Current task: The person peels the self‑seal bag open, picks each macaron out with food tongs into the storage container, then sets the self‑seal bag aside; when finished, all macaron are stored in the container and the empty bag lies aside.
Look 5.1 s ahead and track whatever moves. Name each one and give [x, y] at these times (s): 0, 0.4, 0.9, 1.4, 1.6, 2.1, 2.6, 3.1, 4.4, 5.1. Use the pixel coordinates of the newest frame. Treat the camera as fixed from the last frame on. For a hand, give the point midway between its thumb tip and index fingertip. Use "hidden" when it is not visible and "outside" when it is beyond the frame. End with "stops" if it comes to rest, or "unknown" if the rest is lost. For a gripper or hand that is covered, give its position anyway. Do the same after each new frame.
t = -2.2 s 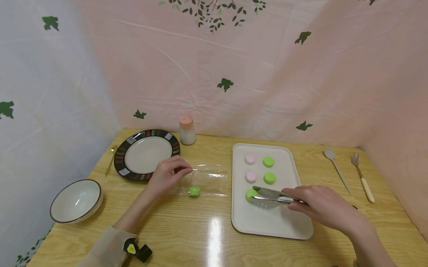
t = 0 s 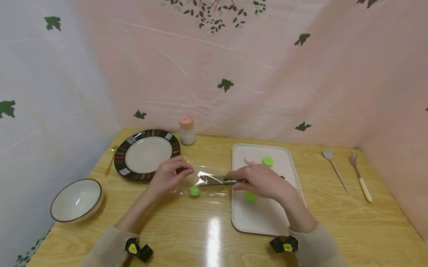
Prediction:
metal food tongs: [223, 180] [220, 184] [219, 184] [217, 186] [217, 186] [224, 182] [223, 183] [225, 182] [294, 189] [300, 193]
green macaron: [194, 191] [194, 191] [194, 191] [194, 191] [193, 192] [200, 187] [201, 188] [203, 186] [267, 187] [271, 191]
right hand: [230, 183] [227, 187] [225, 187] [224, 189] [224, 189] [230, 188] [230, 189] [232, 188] [300, 195] [306, 198]

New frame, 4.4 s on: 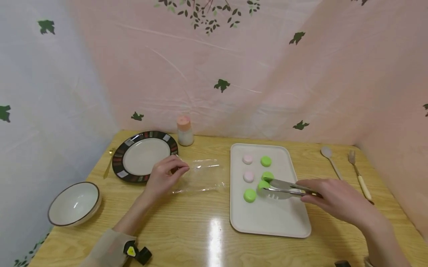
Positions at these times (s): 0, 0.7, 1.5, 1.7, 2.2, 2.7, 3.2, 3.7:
metal food tongs: [292, 188] [297, 192] [298, 197] [298, 197] [298, 197] [299, 196] [310, 176] [324, 178]
green macaron: [264, 187] [269, 190] [270, 196] stops
right hand: [298, 194] [304, 198] [304, 202] [304, 202] [303, 202] [304, 199] [313, 180] [324, 177]

